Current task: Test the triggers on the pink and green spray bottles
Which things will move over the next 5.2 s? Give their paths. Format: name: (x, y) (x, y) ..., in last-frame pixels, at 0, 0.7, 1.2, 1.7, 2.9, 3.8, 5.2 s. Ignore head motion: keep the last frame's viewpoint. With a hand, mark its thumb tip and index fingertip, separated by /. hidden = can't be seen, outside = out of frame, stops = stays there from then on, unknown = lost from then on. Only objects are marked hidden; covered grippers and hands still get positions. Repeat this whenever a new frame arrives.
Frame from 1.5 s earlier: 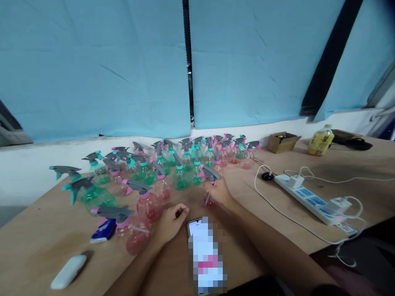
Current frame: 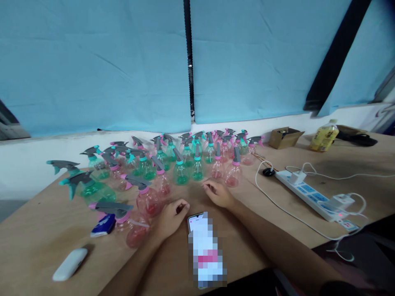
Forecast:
pink spray bottle: (132, 227) (132, 227) (142, 226) (153, 225) (192, 188) (198, 186) (198, 188)
left hand: (188, 205)/(189, 212) (177, 227)/(180, 227) unknown
right hand: (207, 187)/(203, 187) (203, 196)/(198, 195) (203, 197)/(198, 196) (203, 197)/(198, 196) (184, 178)/(180, 174) (193, 179)/(185, 178) (191, 181)/(186, 181)

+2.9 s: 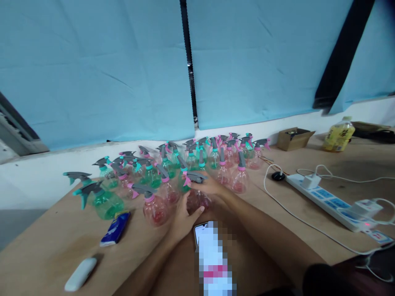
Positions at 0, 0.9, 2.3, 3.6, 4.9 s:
pink spray bottle: (197, 196) (204, 194) (204, 196) (242, 194) (255, 190)
pink spray bottle: (154, 208) (154, 208) (154, 208) (154, 208) (168, 212)
left hand: (200, 207)/(192, 191) (191, 200)/(191, 204) (190, 203)/(191, 206) (170, 223)/(170, 227) (177, 219)/(161, 203)
right hand: (189, 186)/(186, 182) (198, 187)/(190, 186) (197, 189)/(191, 189) (240, 187)/(243, 170) (227, 208)/(230, 194)

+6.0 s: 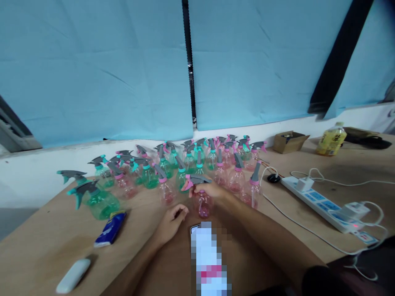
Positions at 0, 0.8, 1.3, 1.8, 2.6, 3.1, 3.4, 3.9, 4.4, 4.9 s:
pink spray bottle: (203, 201) (202, 201) (202, 201) (203, 201) (201, 200) (198, 198) (192, 197) (175, 203) (167, 206) (150, 217)
left hand: (187, 209)/(188, 216) (188, 212)/(189, 219) (188, 214)/(189, 220) (188, 214)/(190, 220) (188, 214)/(189, 220) (186, 212)/(186, 220) (185, 212)/(186, 219) (188, 222)/(190, 227) (188, 222)/(190, 226) (185, 218)/(187, 221)
right hand: (196, 191)/(185, 189) (197, 191)/(189, 191) (197, 192)/(191, 194) (197, 192)/(189, 193) (193, 189)/(186, 187) (195, 189)/(190, 188) (194, 194)/(189, 190) (181, 207)/(176, 191) (176, 213)/(173, 198) (179, 218)/(171, 212)

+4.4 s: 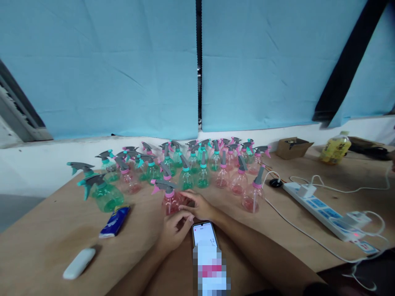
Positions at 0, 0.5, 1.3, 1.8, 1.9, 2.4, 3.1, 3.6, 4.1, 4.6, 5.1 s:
pink spray bottle: (171, 202) (155, 211) (140, 213) stops
pink spray bottle: (167, 177) (167, 177) (167, 188) (169, 187) (170, 188) (182, 194) (196, 195) (199, 200) stops
left hand: (191, 218)/(193, 223) (188, 215)/(190, 218) (174, 199)/(161, 189) (176, 198)/(159, 187) (177, 200)/(161, 188) (184, 205)/(174, 189) (188, 207)/(188, 199) (188, 207)/(188, 200) (188, 208)/(189, 201) (188, 209)/(189, 202) (189, 209)/(190, 207)
right hand: (180, 210)/(176, 194) (182, 214)/(174, 209) (189, 198)/(185, 199) (185, 199)/(182, 187) (185, 198)/(182, 187) (190, 195)/(189, 183) (193, 189)/(193, 185) (188, 192)/(184, 186) (193, 196)/(189, 194) stops

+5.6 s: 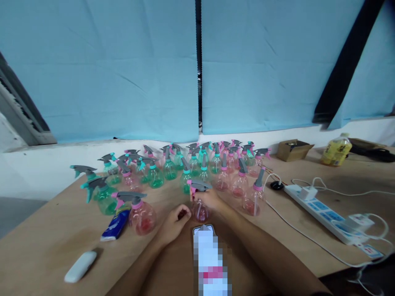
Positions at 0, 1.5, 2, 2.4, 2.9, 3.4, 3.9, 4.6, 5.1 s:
pink spray bottle: (201, 204) (182, 197) (167, 193) stops
green spray bottle: (187, 178) (187, 178) (187, 178) (189, 179) (191, 187) (202, 192) (203, 194) (201, 197) (201, 197)
left hand: (191, 213)/(191, 217) (188, 212)/(191, 217) (186, 208)/(184, 201) (183, 207)/(179, 198) (185, 208)/(182, 199) (188, 209)/(189, 214) (189, 210)/(189, 217) stops
right hand: (196, 197)/(192, 197) (187, 201)/(186, 186) (186, 198)/(181, 194) (186, 174)/(193, 163) (184, 179)/(188, 177) (193, 184)/(187, 179) (196, 188)/(188, 184) stops

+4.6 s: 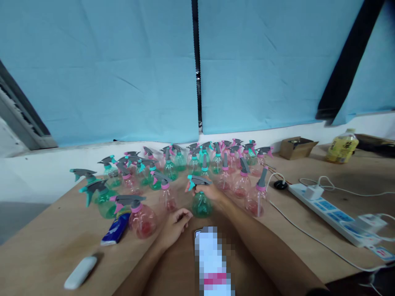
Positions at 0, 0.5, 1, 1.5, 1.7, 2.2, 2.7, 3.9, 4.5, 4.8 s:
green spray bottle: (201, 200) (201, 200) (200, 201) (198, 198) (197, 195) (188, 188) (186, 186) stops
green spray bottle: (205, 170) (205, 170) (205, 170) (205, 170) (205, 170) (205, 170) (205, 170) (204, 186) (204, 196) (203, 200)
left hand: (191, 214)/(191, 220) (191, 214)/(191, 221) (192, 215)/(192, 222) (192, 215)/(192, 221) (191, 214)/(193, 217) (192, 215)/(193, 212) stops
right hand: (196, 190)/(189, 189) (195, 190)/(188, 187) (195, 190)/(188, 188) (192, 187)/(188, 181) (194, 190)/(189, 183) (185, 189)/(190, 177) (187, 192)/(190, 178) (199, 177)/(208, 162) (198, 187)/(191, 185) (198, 189)/(191, 189)

